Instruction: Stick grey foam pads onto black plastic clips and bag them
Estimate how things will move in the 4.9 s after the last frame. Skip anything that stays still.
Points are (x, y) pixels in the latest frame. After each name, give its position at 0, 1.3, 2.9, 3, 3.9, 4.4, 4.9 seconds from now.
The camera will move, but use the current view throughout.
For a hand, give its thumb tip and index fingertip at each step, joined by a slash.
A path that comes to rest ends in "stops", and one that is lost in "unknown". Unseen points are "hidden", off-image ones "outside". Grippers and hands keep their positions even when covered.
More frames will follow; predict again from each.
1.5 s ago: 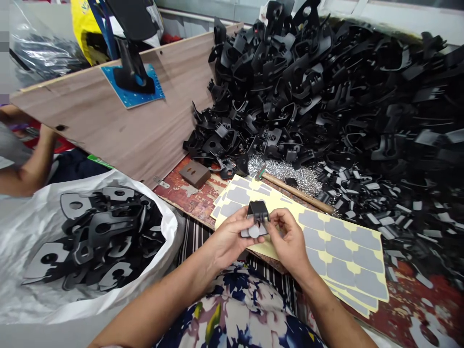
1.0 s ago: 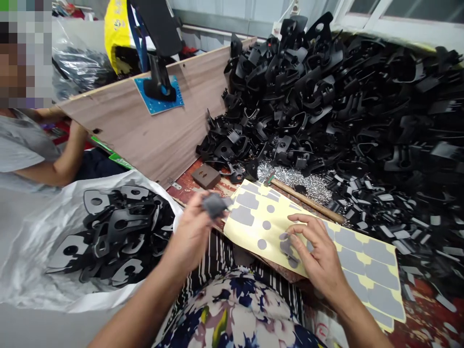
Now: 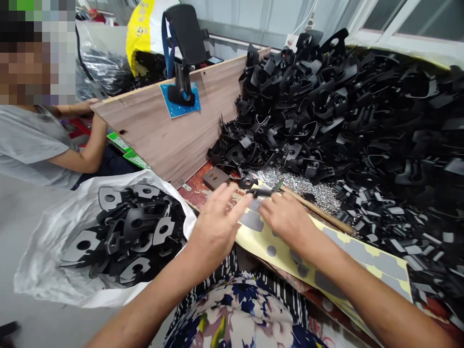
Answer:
black plastic clip: (261, 193) (270, 215) (139, 202) hidden hidden hidden hidden
black plastic clip: hidden hidden hidden hidden (256, 234) (252, 236) (258, 219)
grey foam pad: hidden hidden hidden hidden (255, 206) (267, 217) (260, 232)
yellow backing sheet of grey pads: (315, 251) (315, 251) (315, 251) (315, 251) (321, 250) (331, 253) (331, 253)
left hand: (234, 219)/(250, 198) (266, 202)/(271, 204) (178, 222)/(166, 186) unknown
right hand: (266, 208)/(261, 213) (283, 225)/(284, 224) (271, 195)/(267, 192) (270, 182)/(265, 179) (275, 216)/(265, 208) (282, 220)/(289, 207) (273, 224)/(277, 221)

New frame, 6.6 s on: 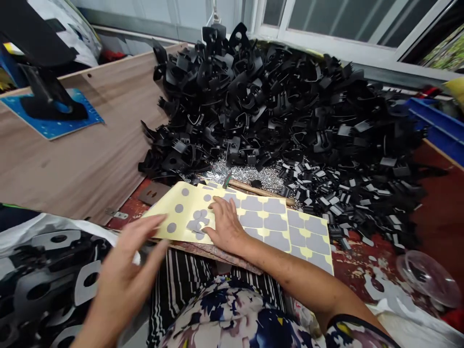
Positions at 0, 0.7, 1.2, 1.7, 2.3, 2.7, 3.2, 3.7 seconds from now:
black plastic clip: hidden hidden hidden (219, 203) (232, 211) (234, 216) (232, 216) (231, 219)
grey foam pad: hidden hidden hidden (224, 234) (245, 236) (236, 227) (234, 227) (234, 232)
left hand: (169, 242)/(167, 219) (221, 218)/(221, 212) (219, 224)/(221, 216) (223, 206)/(221, 188) (236, 206)/(235, 193) (229, 205)/(237, 200) (229, 206)/(236, 202) (239, 220)/(229, 206)
right hand: (203, 232)/(204, 212) (258, 182)/(258, 178) (267, 163)/(259, 154) (246, 236)/(238, 230) (257, 228)/(259, 226) (248, 218)/(252, 217) (247, 219)/(249, 220) (244, 224)/(242, 217)

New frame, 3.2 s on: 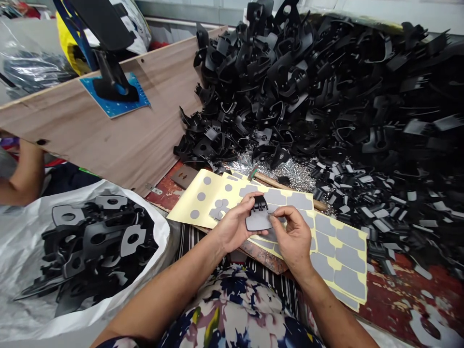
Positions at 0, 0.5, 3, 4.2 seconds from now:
black plastic clip: (258, 210) (256, 212) (256, 222) (187, 214)
grey foam pad: (259, 221) (258, 226) (262, 235) (201, 217)
left hand: (256, 199)/(263, 195) (264, 215)/(254, 199) (267, 230)/(258, 202) (206, 216)/(200, 201)
right hand: (272, 216)/(275, 217) (269, 220)/(268, 212) (353, 274)/(341, 257) (268, 235)/(258, 236)

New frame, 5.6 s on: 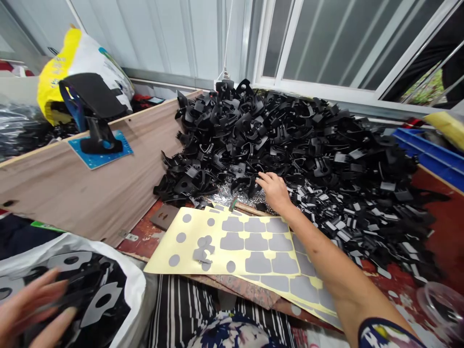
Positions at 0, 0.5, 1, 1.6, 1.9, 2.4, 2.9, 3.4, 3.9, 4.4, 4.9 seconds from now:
black plastic clip: hidden (228, 232) (217, 229) (228, 236) (229, 238) (228, 239) (229, 237) (221, 233) hidden hidden hidden
grey foam pad: hidden hidden (233, 251) (239, 246) (232, 250) (230, 250) (231, 252) (227, 241) hidden hidden hidden
yellow backing sheet of grey pads: (226, 243) (226, 243) (226, 243) (226, 243) (226, 243) (226, 243) (226, 243) (243, 251) (238, 243) (246, 248) (246, 248)
right hand: (266, 188)/(256, 186) (244, 244)/(235, 244) (246, 255)/(240, 258) (251, 241)/(252, 235) (244, 242)/(244, 239) (243, 242)/(242, 240) (242, 246)/(236, 240) (247, 260)/(243, 246) (237, 251)/(243, 236) (278, 189)/(271, 180) (260, 239)/(252, 237)

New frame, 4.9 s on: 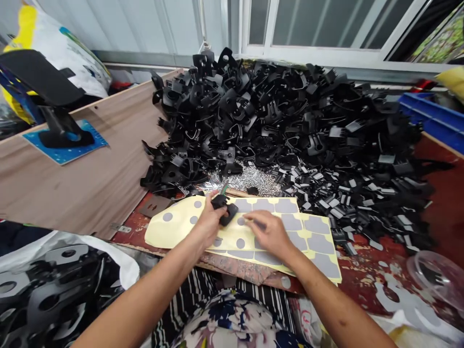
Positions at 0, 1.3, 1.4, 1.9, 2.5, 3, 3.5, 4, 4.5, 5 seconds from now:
black plastic clip: (224, 209) (223, 213) (223, 213) (223, 212) (220, 215) (39, 249) hidden hidden hidden hidden
grey foam pad: hidden (227, 222) (227, 222) (227, 223) (226, 225) (83, 252) hidden hidden hidden hidden
black plastic clip: hidden hidden hidden hidden hidden hidden (231, 172) (259, 220) (259, 221) (257, 228)
grey foam pad: hidden hidden hidden hidden hidden hidden hidden (260, 249) (279, 250) (259, 240)
yellow backing sheet of grey pads: (228, 225) (228, 225) (228, 225) (228, 225) (228, 225) (222, 226) (217, 234) stops
left hand: (231, 208)/(220, 192) (218, 196)/(230, 197) (217, 196)/(230, 197) (231, 215)/(227, 200) (229, 216)/(222, 204) (112, 224)/(109, 204) unknown
right hand: (248, 222)/(240, 220) (241, 214)/(241, 209) (241, 214)/(241, 209) (239, 215)/(237, 208) (240, 218)/(243, 210) (231, 232)/(234, 217) (235, 169)/(232, 169) (282, 247)/(273, 243) (288, 252)/(290, 246) (272, 233)/(274, 231)

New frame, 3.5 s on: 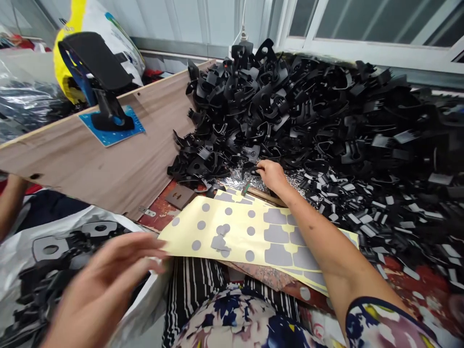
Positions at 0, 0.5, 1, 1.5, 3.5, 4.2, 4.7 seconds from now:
black plastic clip: (256, 170) (285, 225) (286, 226) (286, 234) hidden hidden hidden
grey foam pad: hidden (284, 256) (311, 262) (287, 247) hidden hidden hidden
black plastic clip: hidden hidden hidden hidden (313, 189) (263, 218) (279, 231)
grey foam pad: hidden hidden hidden hidden hidden (283, 263) (280, 243)
right hand: (261, 168)/(257, 167) (308, 258)/(299, 252) (319, 265)/(322, 260) (300, 242)/(302, 240) (322, 191)/(317, 189) (305, 270)/(299, 263) (293, 235)/(296, 234)

